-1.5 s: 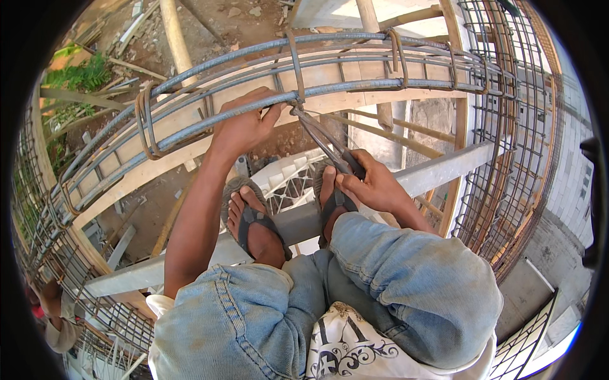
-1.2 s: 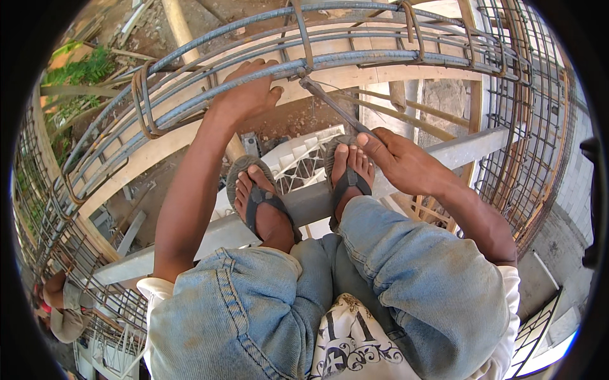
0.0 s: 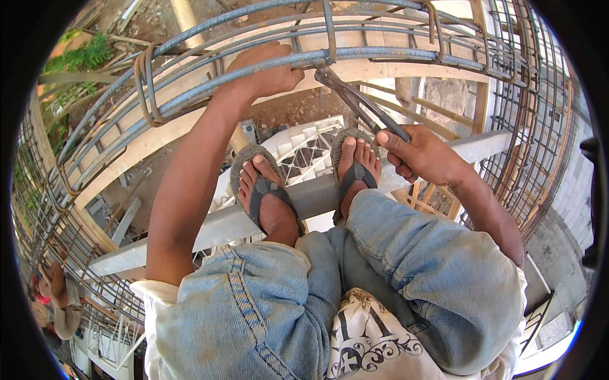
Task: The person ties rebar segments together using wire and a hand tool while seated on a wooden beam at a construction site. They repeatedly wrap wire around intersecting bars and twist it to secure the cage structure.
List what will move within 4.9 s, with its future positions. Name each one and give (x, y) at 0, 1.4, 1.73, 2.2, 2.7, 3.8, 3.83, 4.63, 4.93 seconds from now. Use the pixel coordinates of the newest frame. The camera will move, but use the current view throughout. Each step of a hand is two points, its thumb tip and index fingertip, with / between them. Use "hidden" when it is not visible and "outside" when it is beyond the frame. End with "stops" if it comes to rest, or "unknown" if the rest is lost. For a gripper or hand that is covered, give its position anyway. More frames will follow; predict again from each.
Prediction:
steel tying pincers: (362, 104) (347, 129) (350, 114) (363, 134) (368, 117) (459, 72) (459, 61) stops
thin tie wire: hidden hidden hidden hidden hidden hidden hidden (383, 109) (374, 117)
left hand: (293, 69)/(279, 62) (343, 74)/(345, 98) (339, 73)/(342, 95) (328, 105)/(345, 103) (354, 104)/(355, 99) (382, 118)/(376, 122) (386, 109)/(381, 114) (380, 94)/(383, 102) (380, 109)/(374, 111)
right hand: (380, 133)/(393, 162) (360, 153)/(343, 169) (360, 159)/(362, 141) (367, 182)/(340, 182) (368, 146)/(382, 123) (445, 82)/(455, 79) (446, 87)/(458, 84) (389, 115)/(386, 114) (369, 135)/(368, 134)

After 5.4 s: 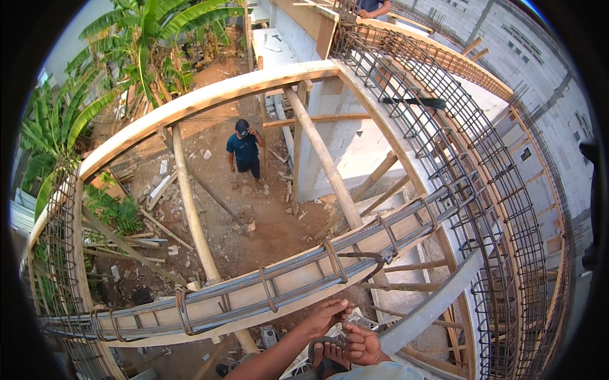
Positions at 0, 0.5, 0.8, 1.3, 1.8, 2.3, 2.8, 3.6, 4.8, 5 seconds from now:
thin tie wire: (346, 317) (347, 303) hidden hidden hidden hidden (338, 294) (346, 302) stops
left hand: (342, 301)/(349, 305) (338, 297)/(339, 300) (345, 290)/(349, 296) (339, 291)/(342, 297) (342, 287)/(344, 289) (338, 289)/(340, 291) (331, 284)/(334, 284) (336, 298)/(337, 299) (338, 288)/(341, 290) (340, 295)/(339, 291)
right hand: (351, 323)/(347, 325) (340, 323)/(346, 316) (348, 313)/(346, 310) (351, 314)/(350, 305) (343, 310)/(343, 302) (350, 305)/(344, 301) (337, 303)/(336, 296) (340, 313)/(342, 309) (350, 302)/(345, 308) (346, 307)/(339, 311)

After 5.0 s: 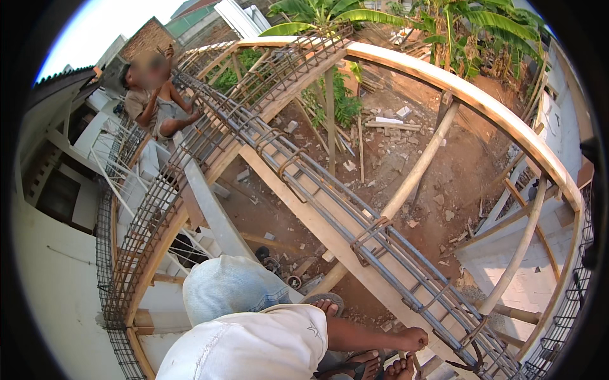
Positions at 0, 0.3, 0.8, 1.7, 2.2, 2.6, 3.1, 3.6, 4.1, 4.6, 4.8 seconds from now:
thin tie wire: (415, 354) (410, 346) (410, 354) (434, 327) (430, 334) (431, 334) (428, 337) (428, 338) (432, 336) stops
left hand: (421, 346)/(423, 343) (413, 341)/(418, 336) (416, 337)/(427, 329) (436, 319)/(436, 314) (429, 334)/(431, 328) (415, 339)/(427, 340) (416, 336)/(431, 339) (427, 339)/(425, 338) (428, 336)/(424, 335) (434, 342)/(432, 342) (431, 349)/(430, 343)
right hand: (413, 357)/(407, 353) (406, 354)/(404, 350) (413, 361)/(411, 358) (435, 334)/(433, 331) (431, 335)/(431, 330) (424, 340)/(429, 333) (423, 341)/(424, 335) (420, 344)/(422, 339) (432, 340)/(433, 337) (428, 339)/(431, 335) (426, 338)/(427, 335)

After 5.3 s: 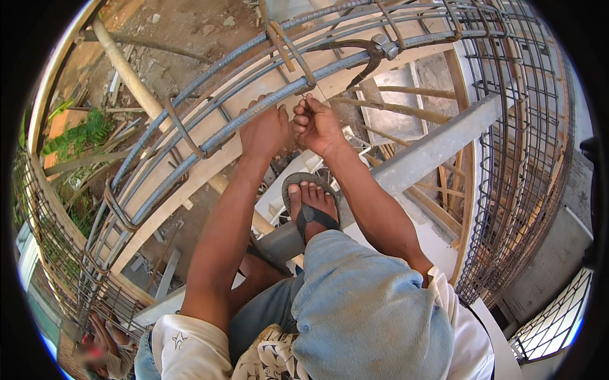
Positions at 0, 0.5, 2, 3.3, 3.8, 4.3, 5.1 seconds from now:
left hand: (282, 113)/(271, 104) (279, 111)/(271, 107) (145, 305)/(143, 306) (193, 261)/(194, 287) (183, 274)/(191, 296) (181, 291)/(179, 304) (132, 308)/(134, 298)
right hand: (309, 93)/(300, 104) (307, 111)/(317, 100) (235, 115)/(176, 82) (278, 78)/(240, 35) (269, 95)/(228, 51) (243, 97)/(202, 61) (244, 95)/(208, 51)

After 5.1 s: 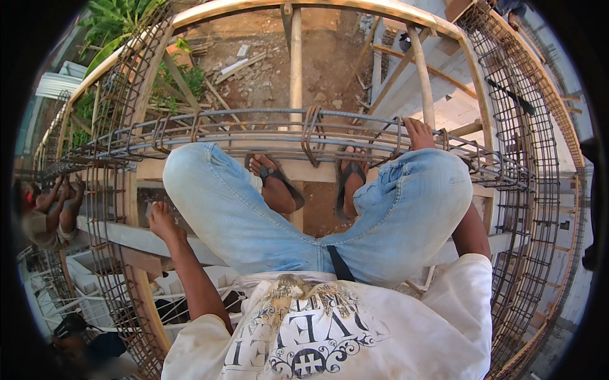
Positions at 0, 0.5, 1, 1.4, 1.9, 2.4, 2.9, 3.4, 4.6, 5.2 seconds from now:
rusty rebar stirrup: (315, 135) (315, 135) (339, 131) (337, 136) (348, 131) (356, 126) (356, 126) (356, 126) hidden hidden
rusty rebar stirrup: (307, 135) (307, 135) (306, 130) (311, 134) (301, 133) (303, 132) (303, 133) (313, 136) (263, 137) (263, 136)
left hand: (156, 199)/(162, 199) (282, 161)/(299, 105) (303, 157)/(317, 105) (309, 153)/(315, 107) (301, 154)/(309, 107) (297, 161)/(296, 143) (297, 171)/(301, 181) (317, 161)/(318, 162) (215, 162)/(218, 170) (197, 131)/(202, 152)
right hand: (400, 151)/(405, 116) (331, 150)/(334, 97) (331, 154)/(335, 100) (332, 156)/(331, 104) (345, 151)/(342, 104) (314, 158)/(303, 109) (298, 153)/(303, 106) (302, 151)/(302, 107) (264, 159)/(260, 108) (265, 153)/(264, 107)

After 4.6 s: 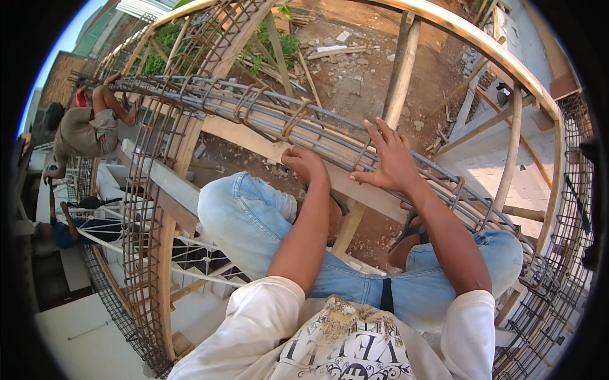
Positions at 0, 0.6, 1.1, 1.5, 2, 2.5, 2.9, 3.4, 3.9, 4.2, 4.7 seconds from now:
rusty rebar stirrup: (363, 155) (362, 152) (378, 162) stops
rusty rebar stirrup: (294, 122) (297, 114) (306, 121) (308, 120) (308, 120) (308, 120) (308, 120) (324, 123) (334, 128) (339, 139) (339, 139)
dark rebar stirrup: (251, 104) (251, 104) (251, 104) (248, 100) (266, 101) (284, 109) (282, 108) (282, 112) (282, 112) (284, 109) (274, 115)
left hand: (295, 149)/(294, 156) (290, 113)/(285, 133) (301, 119)/(298, 134) (246, 102)/(245, 124) (252, 101)/(257, 119) (270, 108)/(281, 126) (259, 116)/(283, 131) (310, 122)/(312, 137) (324, 130)/(330, 149) (310, 111)/(300, 126) (289, 116)/(288, 114)
right hand: (353, 177)/(369, 120) (356, 170)/(373, 120) (375, 175)/(391, 126) (376, 177)/(394, 127) (373, 176)/(390, 124) (372, 175)/(391, 124) (371, 176)/(390, 126) (370, 176)/(388, 125) (373, 177)/(389, 124) (373, 177)/(390, 126) (377, 175)/(395, 124)

